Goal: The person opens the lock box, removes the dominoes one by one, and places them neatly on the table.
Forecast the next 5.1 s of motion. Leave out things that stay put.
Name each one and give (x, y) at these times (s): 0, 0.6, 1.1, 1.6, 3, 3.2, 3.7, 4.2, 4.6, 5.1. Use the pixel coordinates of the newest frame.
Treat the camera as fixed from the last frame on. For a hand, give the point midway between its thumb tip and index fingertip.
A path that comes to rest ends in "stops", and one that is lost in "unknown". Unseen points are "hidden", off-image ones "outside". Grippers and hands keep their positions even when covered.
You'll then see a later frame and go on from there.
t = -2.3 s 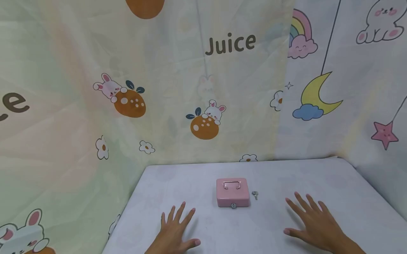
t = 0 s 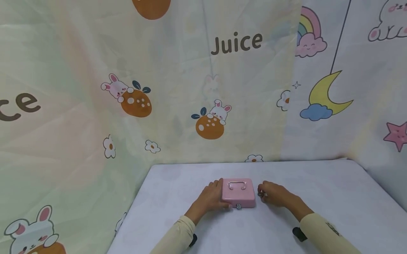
small silver keys on a ring: (261, 194) (262, 194) (261, 201) (261, 202) (266, 206) (267, 209) (268, 211) (258, 212) (244, 212) (241, 208)
right hand: (263, 200) (264, 200) (265, 204) (264, 206) (271, 212) (271, 213) (273, 217) (262, 219) (251, 218) (247, 215)

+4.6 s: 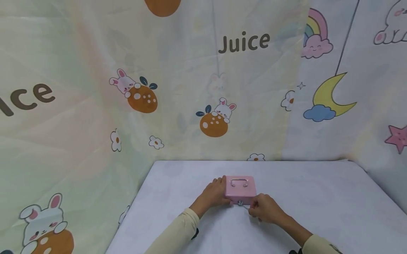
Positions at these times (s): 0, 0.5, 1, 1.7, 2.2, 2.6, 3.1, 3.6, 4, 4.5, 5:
small silver keys on a ring: (247, 208) (244, 205) (242, 205) stops
right hand: (253, 214) (249, 211) (247, 212) (244, 213) (244, 214) (244, 214) (243, 212) stops

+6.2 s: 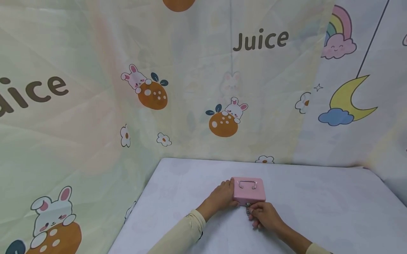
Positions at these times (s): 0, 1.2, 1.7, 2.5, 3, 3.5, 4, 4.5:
right hand: (253, 213) (252, 212) (251, 212) (252, 211) (253, 213) (260, 214) (263, 209) (267, 202)

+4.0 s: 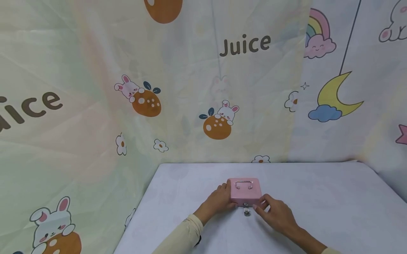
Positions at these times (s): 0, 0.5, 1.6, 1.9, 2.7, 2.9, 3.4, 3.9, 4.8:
left hand: (235, 193) (235, 193) (234, 192) (234, 192) (235, 190) (235, 189) (235, 186) (236, 184) (232, 182)
right hand: (258, 207) (262, 200) (256, 193) (256, 192) (257, 191) (257, 191) (256, 188) (259, 188) (260, 184)

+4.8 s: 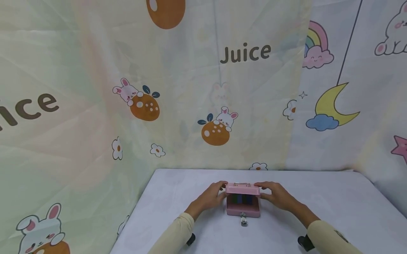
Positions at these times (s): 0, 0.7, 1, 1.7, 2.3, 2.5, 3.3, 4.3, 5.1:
left hand: (230, 189) (229, 184) (229, 183) (229, 183) (229, 191) (230, 196) (238, 203) stops
right hand: (258, 192) (258, 185) (257, 182) (256, 180) (258, 182) (262, 180) (245, 195) (237, 202) (233, 201)

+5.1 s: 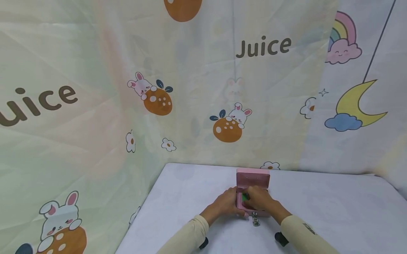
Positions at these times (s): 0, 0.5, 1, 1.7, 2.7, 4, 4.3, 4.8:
green domino: (245, 197) (241, 200) (240, 200) (241, 200) (241, 199) (255, 196) (258, 197) (263, 197)
right hand: (244, 199) (240, 203) (240, 205) (241, 203) (241, 203) (254, 200) (258, 200) (263, 201)

